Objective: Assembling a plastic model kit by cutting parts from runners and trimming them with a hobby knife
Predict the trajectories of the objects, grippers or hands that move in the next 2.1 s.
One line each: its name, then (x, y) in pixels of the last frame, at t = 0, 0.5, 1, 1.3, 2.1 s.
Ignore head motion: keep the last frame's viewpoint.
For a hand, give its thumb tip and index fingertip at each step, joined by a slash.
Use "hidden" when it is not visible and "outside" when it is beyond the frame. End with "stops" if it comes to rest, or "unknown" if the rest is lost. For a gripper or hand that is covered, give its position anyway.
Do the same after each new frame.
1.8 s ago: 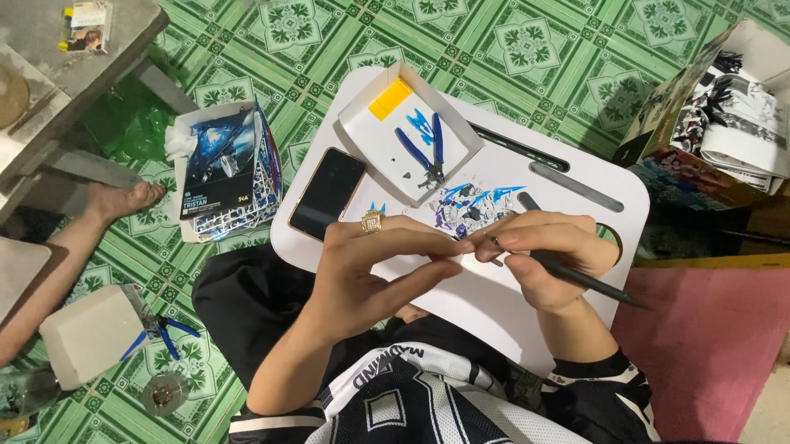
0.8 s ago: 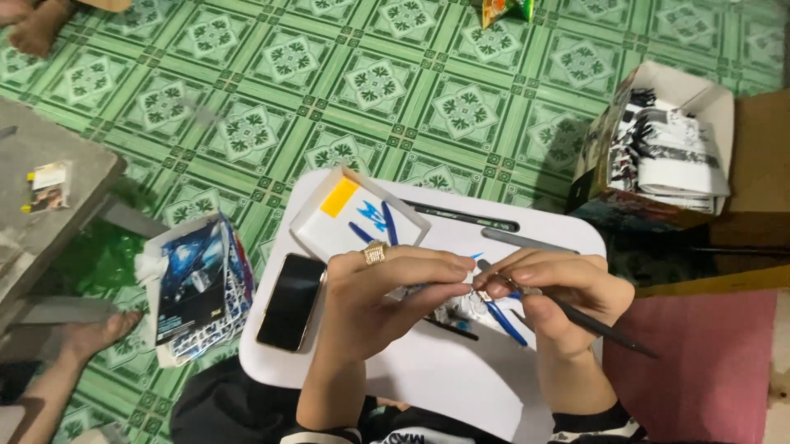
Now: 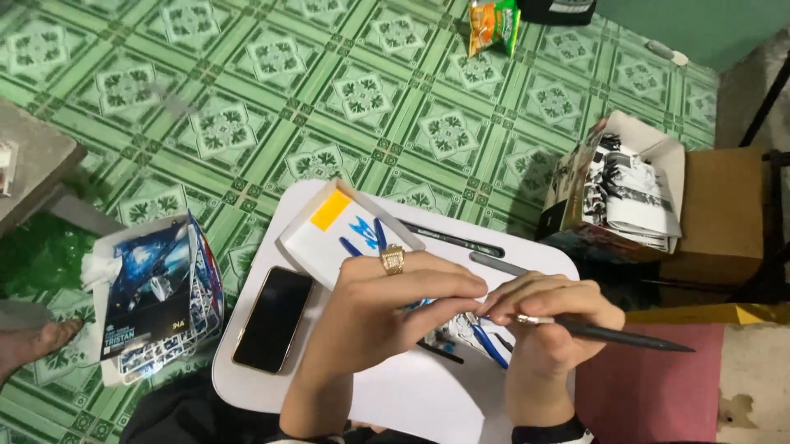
black hobby knife: (600, 333) (588, 332) (586, 330) stops
small white plastic model part: (480, 298) (483, 310) (483, 310) stops
left hand: (469, 310)/(476, 291) (470, 322)/(478, 302) (473, 326)/(477, 304) stops
right hand: (532, 315)/(530, 307) (524, 326)/(513, 306) (525, 325)/(511, 304) (522, 324)/(509, 303) (529, 325)/(516, 309)

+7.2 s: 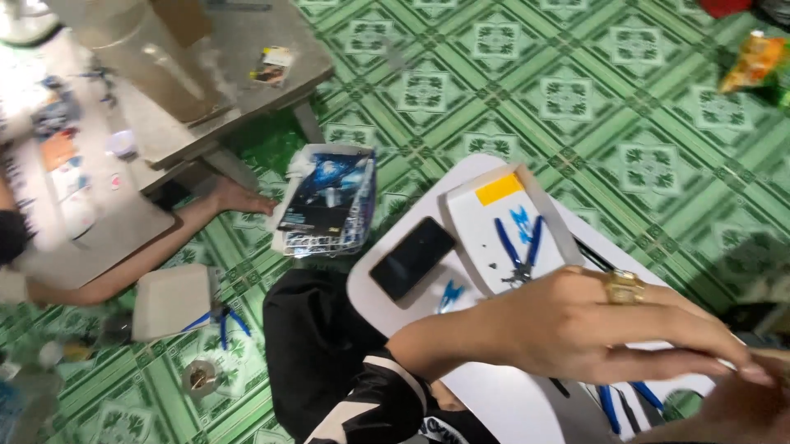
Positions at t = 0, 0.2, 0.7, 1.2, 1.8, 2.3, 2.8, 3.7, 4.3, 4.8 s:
black hobby knife: hidden outside outside (761, 435) (761, 434) (752, 431) (747, 427) (739, 429) stops
small white plastic model part: (731, 368) (697, 337) (680, 335) (675, 337) (687, 350) (685, 349) (673, 339) (664, 341) (660, 348) (658, 342)
left hand: (634, 334)/(656, 312) (666, 352)/(693, 326) (653, 342)/(677, 325) (648, 344)/(685, 324) (667, 362)/(703, 342) (668, 367)/(676, 343) (659, 353)/(656, 317) (650, 356)/(644, 315) (648, 362)/(640, 322) (644, 355)/(639, 319)
right hand: outside/(775, 373) (772, 416)/(783, 376) (698, 397)/(723, 368) (678, 391)/(689, 363) (680, 387)/(698, 363) (679, 382)/(689, 358) (672, 375)/(680, 352) (657, 375)/(665, 353) (664, 392)/(673, 367) (656, 381)/(668, 359)

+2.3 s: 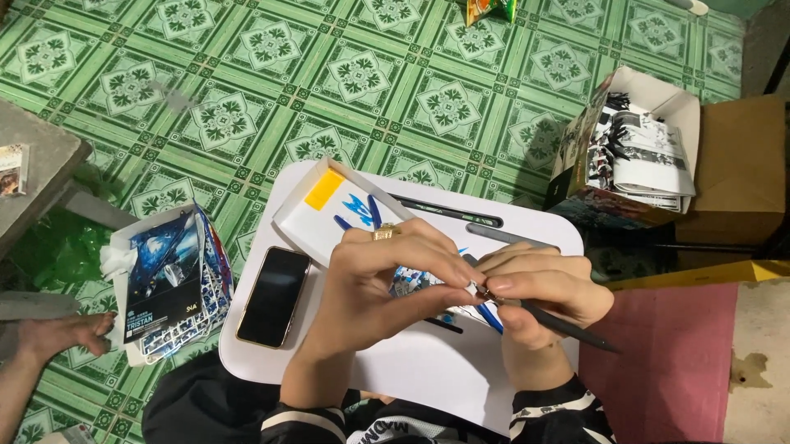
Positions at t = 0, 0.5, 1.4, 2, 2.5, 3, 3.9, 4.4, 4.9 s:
black hobby knife: (551, 321) (543, 322) (540, 325) (541, 330) (540, 328) (541, 324) (539, 319) (536, 317) (546, 301)
small white plastic model part: (473, 289) (464, 284) (457, 290) (454, 299) (452, 294) (454, 297) (452, 283) (451, 283) (455, 292)
left hand: (471, 309)/(463, 289) (462, 300)/(443, 273) (454, 307)/(434, 276) (454, 314)/(430, 285) (450, 309)/(430, 282) (452, 311)/(433, 282) (450, 299)/(429, 262) (448, 298)/(432, 264) (455, 307)/(450, 276)
right hand: (497, 309)/(497, 284) (487, 308)/(487, 284) (480, 312)/(479, 290) (488, 324)/(486, 300) (481, 317)/(483, 294) (486, 319)/(482, 298) (480, 302)/(481, 280) (475, 305)/(476, 284) (504, 309)/(496, 281)

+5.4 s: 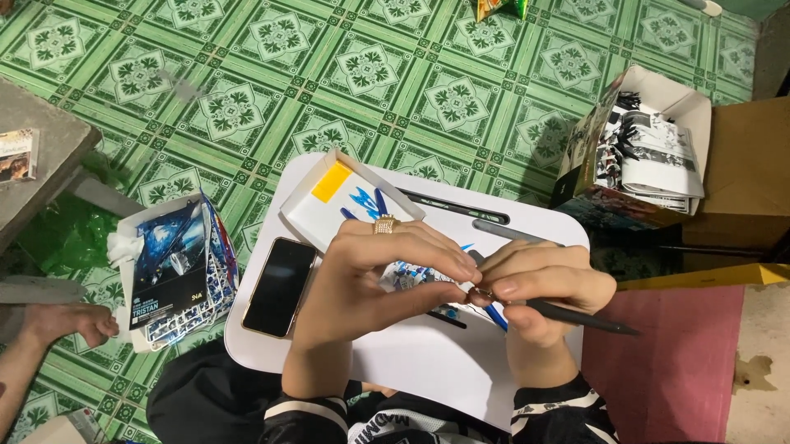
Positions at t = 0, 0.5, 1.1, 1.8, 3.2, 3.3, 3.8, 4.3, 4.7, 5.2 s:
black hobby knife: (558, 312) (554, 314) (553, 310) (561, 302) (542, 314) (543, 314) (538, 319) (562, 324) (563, 326) (569, 320)
right hand: (503, 310)/(503, 288) (496, 308)/(495, 284) (497, 306)/(493, 284) (519, 307)/(509, 281) (480, 302)/(491, 283) (478, 300)/(490, 282) (479, 298)/(497, 284) (539, 325)/(520, 292) (541, 326)/(521, 289) (550, 311)/(533, 269)

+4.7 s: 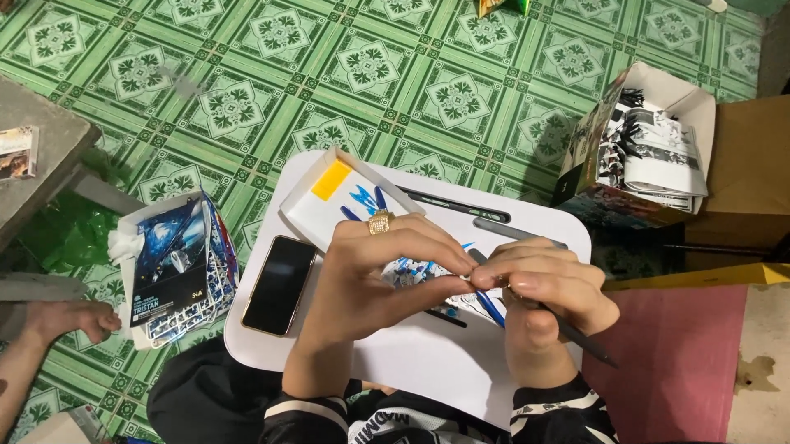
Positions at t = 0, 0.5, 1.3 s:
right hand: (540, 326)/(520, 288) (550, 310)/(533, 269) (518, 314)/(514, 287)

